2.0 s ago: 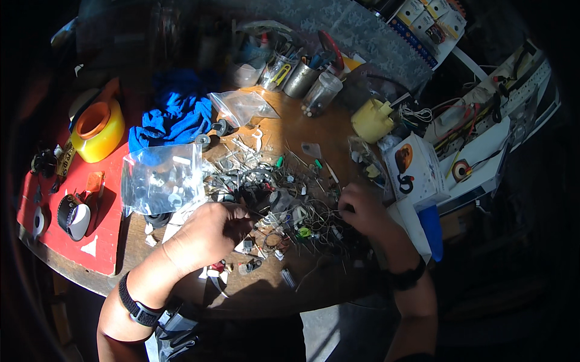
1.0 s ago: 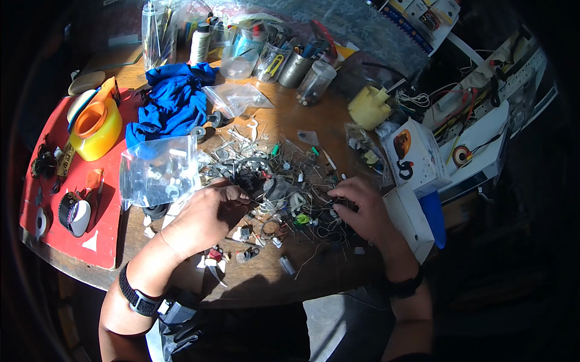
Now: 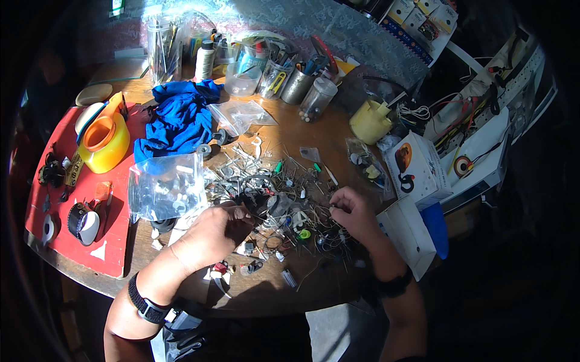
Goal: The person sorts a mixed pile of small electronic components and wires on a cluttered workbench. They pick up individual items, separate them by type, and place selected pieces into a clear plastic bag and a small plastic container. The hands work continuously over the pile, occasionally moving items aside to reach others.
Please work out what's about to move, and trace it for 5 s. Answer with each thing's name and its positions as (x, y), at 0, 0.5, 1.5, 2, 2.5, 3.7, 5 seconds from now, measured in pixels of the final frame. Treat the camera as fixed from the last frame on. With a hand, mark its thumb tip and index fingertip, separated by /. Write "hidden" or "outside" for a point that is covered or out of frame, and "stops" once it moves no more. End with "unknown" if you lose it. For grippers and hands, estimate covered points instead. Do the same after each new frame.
clear plastic jar: (317, 100) (317, 100) (313, 115) (257, 219) (257, 232) (240, 218) (267, 254)
round translucent jar lid: (326, 85) (326, 85) (329, 95) (276, 194) (278, 208) (298, 244) (298, 244)
small dark metal piece: hidden hidden hidden hidden hidden (339, 194) (283, 225)
left hand: (243, 230)/(247, 225) (251, 231)/(254, 224) (244, 218)/(245, 212) (265, 256)/(256, 193) (257, 271)/(256, 214) (253, 252)/(243, 208) (268, 288)/(269, 231)
right hand: (331, 211)/(332, 205) (356, 151)/(352, 156) (316, 107)/(334, 101) (264, 236)/(284, 190) (260, 245)/(277, 200) (340, 195)/(345, 193) (297, 227)/(287, 221)

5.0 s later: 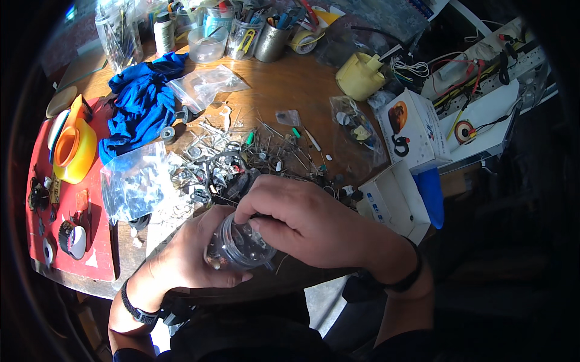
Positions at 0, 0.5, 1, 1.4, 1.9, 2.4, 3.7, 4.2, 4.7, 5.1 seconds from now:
clear plastic jar: (237, 244) (224, 226) (218, 221) (227, 232) (232, 253) (241, 266) (222, 309) (249, 269) (261, 211) (308, 67)
round translucent jar lid: (271, 230) (271, 230) (269, 218) (279, 241) (254, 251) (249, 264) (247, 314) (244, 271) (273, 200) (285, 98)
small dark metal piece: (243, 223) (293, 204) hidden hidden hidden hidden hidden hidden hidden hidden
left hand: (242, 279)/(238, 219) (238, 266)/(225, 205) (238, 261)/(222, 203) (238, 274)/(233, 210) (241, 284)/(244, 222) (243, 291)/(247, 239) (214, 334)/(252, 316) (245, 295)/(245, 245) (248, 247)/(227, 195) (209, 195)/(206, 189)
right hand: (258, 224)/(248, 217) (303, 219)/(296, 200) (273, 233)/(271, 210) (294, 230)/(275, 200) (241, 265)/(232, 220) (243, 286)/(230, 238) (247, 327)/(236, 336) (244, 287)/(222, 253) (261, 229)/(247, 168) (304, 52)/(315, 32)

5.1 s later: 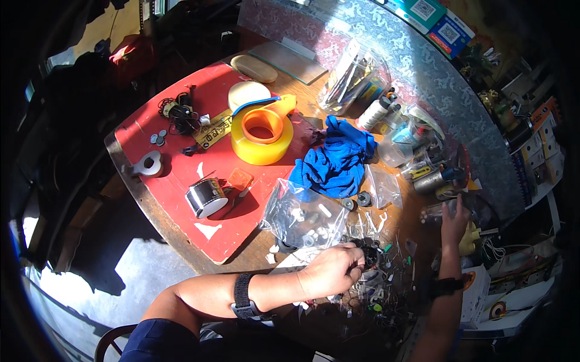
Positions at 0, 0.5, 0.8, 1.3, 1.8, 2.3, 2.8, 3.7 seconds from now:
clear plastic jar: (439, 214) (432, 203) stops
round translucent jar lid: (433, 244) (447, 198) stops
thin dark wire loop: (364, 262) (362, 224) (352, 219) (355, 218) (364, 245) (250, 182) hidden hidden
left hand: (356, 270)/(357, 265) (348, 224)/(350, 226) (331, 203)/(336, 207) (337, 209)/(343, 214) (351, 234)/(359, 242) (243, 172)/(249, 177) (159, 136)/(159, 129) (324, 243)/(327, 235)
right hand: (446, 205)/(459, 194) (437, 200)/(443, 191) (358, 234)/(360, 230) (357, 228)/(361, 225) (371, 252)/(371, 246) (383, 328)/(382, 325) (373, 328)/(374, 325) (365, 329)/(367, 326)

